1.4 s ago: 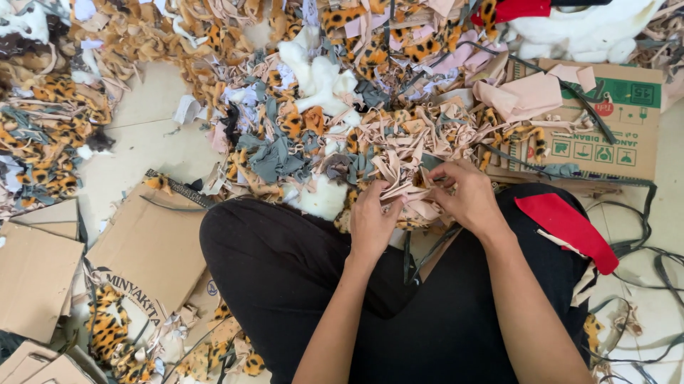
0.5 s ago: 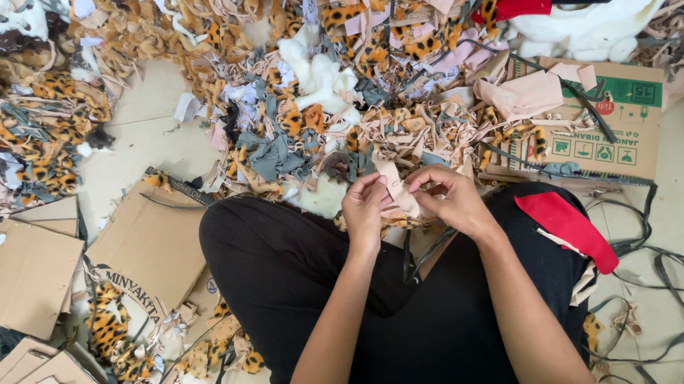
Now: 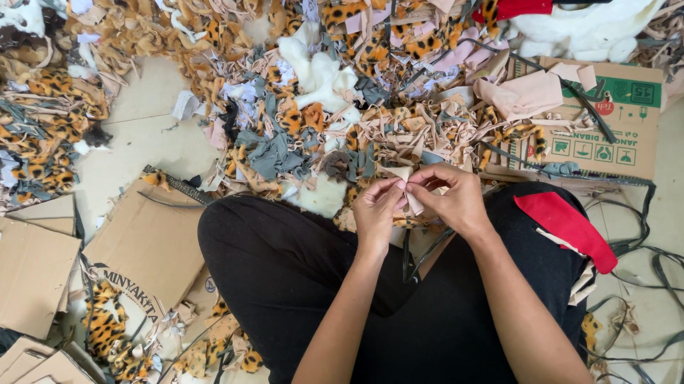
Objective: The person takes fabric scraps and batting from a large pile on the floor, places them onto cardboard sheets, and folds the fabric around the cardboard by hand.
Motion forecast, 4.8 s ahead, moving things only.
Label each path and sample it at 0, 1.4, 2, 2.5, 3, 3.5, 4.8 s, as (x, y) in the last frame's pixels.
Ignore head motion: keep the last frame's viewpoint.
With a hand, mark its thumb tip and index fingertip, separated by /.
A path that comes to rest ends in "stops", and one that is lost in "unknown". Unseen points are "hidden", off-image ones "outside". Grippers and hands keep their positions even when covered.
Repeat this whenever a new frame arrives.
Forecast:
left hand: (404, 183)/(402, 178) (407, 192)/(391, 180) (403, 199)/(403, 180) (412, 184)/(414, 160) (425, 175)/(421, 153) (418, 169)/(415, 150) (426, 165)/(424, 160)
right hand: (404, 188)/(409, 180) (418, 182)/(418, 179) (461, 174)/(452, 163) (437, 190)/(432, 183) (436, 157)/(444, 132) (453, 180)/(451, 171) (436, 164)/(441, 154)

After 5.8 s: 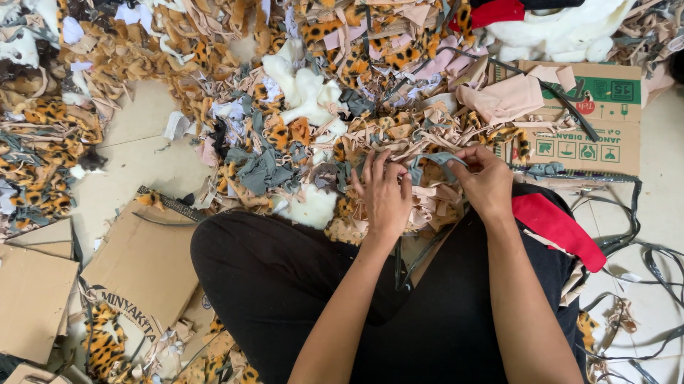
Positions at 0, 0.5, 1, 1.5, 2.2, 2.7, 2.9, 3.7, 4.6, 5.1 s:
left hand: (407, 176)/(406, 176) (416, 185)/(412, 172) (418, 173)/(421, 169) (422, 155)/(427, 133) (415, 156)/(409, 135) (373, 157)/(368, 139) (343, 176)/(340, 160) (342, 182)/(335, 168) (345, 184)/(341, 169) (346, 185)/(341, 178)
right hand: (453, 165)/(456, 155) (444, 169)/(449, 163) (444, 165)/(449, 147) (441, 130)/(444, 118) (435, 130)/(434, 118) (420, 140)/(411, 126) (398, 152)/(398, 138) (377, 123)/(373, 113) (365, 177)/(363, 164) (366, 173)/(366, 166)

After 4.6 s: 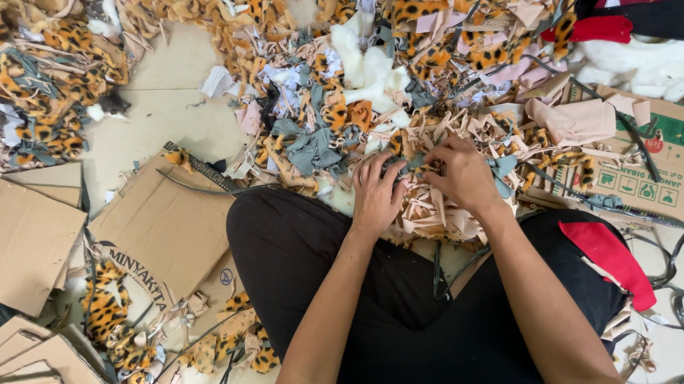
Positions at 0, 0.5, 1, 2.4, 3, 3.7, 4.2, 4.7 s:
grey-blue fabric scrap: (502, 171) (502, 171) (502, 171) (502, 171) (502, 171) (477, 181) (492, 172) (492, 172)
narrow grey-blue fabric scrap: (411, 163) (407, 164) (427, 159) (423, 153) stops
left hand: (405, 179)/(404, 163) (405, 181)/(402, 173) (420, 176)/(414, 165) (415, 175)/(405, 168) (418, 177)/(414, 173) (431, 185)/(428, 163) (441, 203)/(438, 183) (445, 231)/(446, 218)
right hand: (426, 176)/(427, 162) (425, 172)/(427, 164) (433, 160)/(431, 154) (428, 166)/(426, 160) (426, 156)/(421, 138) (478, 184)/(474, 166) (473, 194)/(466, 186) (467, 232)/(464, 228)

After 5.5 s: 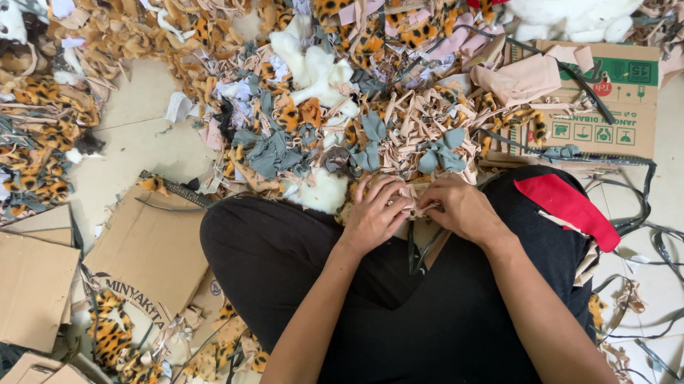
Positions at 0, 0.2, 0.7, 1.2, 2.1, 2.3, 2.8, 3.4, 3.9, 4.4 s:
left hand: (409, 211)/(408, 203) (415, 217)/(411, 194) (407, 207)/(400, 177) (402, 197)/(387, 161) (307, 132)/(312, 116) (290, 139)/(290, 123) (312, 149)/(317, 134) (421, 161)/(413, 130) (411, 158)/(409, 125) (434, 116)/(439, 86)
right hand: (425, 213)/(425, 210) (432, 206)/(428, 203) (425, 170)/(422, 163) (425, 173)/(416, 158) (439, 158)/(430, 157) (441, 155)/(431, 154) (444, 155)/(436, 154) (448, 150)/(447, 126) (415, 150)/(424, 118) (459, 110)/(465, 95)

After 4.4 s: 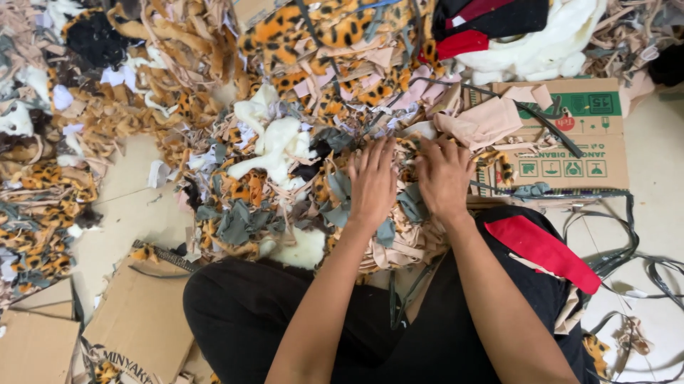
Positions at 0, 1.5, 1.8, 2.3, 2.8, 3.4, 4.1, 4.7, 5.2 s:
wide white batting strip: (275, 149) (275, 149) (275, 149) (275, 149) (261, 159) (247, 206) (284, 223) (367, 178) (375, 170)
left hand: (395, 166)/(395, 139) (372, 191)/(357, 163) (258, 192)/(240, 178) (226, 202)/(223, 203) (236, 197)/(236, 192) (243, 199)/(249, 181) (281, 213)/(274, 196) (338, 197)/(329, 176) (329, 176)/(324, 163)
right hand: (418, 157)/(423, 142) (374, 187)/(383, 155) (304, 204)/(297, 179) (286, 198)/(279, 193) (267, 167)/(259, 161) (260, 197)/(276, 181) (312, 236)/(317, 229) (404, 169)/(407, 152) (421, 152)/(430, 122)

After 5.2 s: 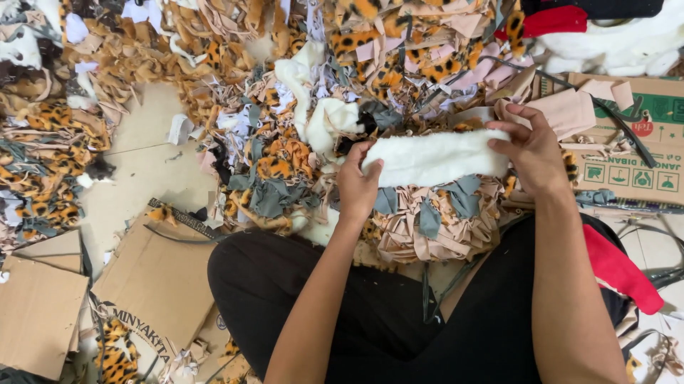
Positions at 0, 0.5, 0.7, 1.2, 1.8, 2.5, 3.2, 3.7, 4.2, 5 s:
wide white batting strip: (436, 158) (435, 151) (430, 152) (426, 153) (419, 154) stops
tapered white batting strip: (331, 122) (331, 122) (331, 122) (331, 122) (331, 122) (366, 124) (423, 179) (437, 193) (432, 192) (446, 190)
left hand: (380, 158)/(375, 143) (371, 155)/(367, 150) (369, 156)/(358, 148) (425, 179)/(415, 148) (322, 172)/(306, 154) (330, 158)/(325, 153) (372, 214)/(381, 194) (388, 191)/(384, 186) (382, 191)/(373, 187) (318, 172)/(306, 169)
right hand: (490, 144)/(506, 112) (485, 139)/(517, 96) (485, 135)/(517, 101) (421, 172)/(431, 140) (350, 129)/(349, 124) (365, 88)/(366, 84) (465, 147)/(460, 142) (481, 193)/(483, 173) (479, 187)/(499, 173) (357, 156)/(352, 140)

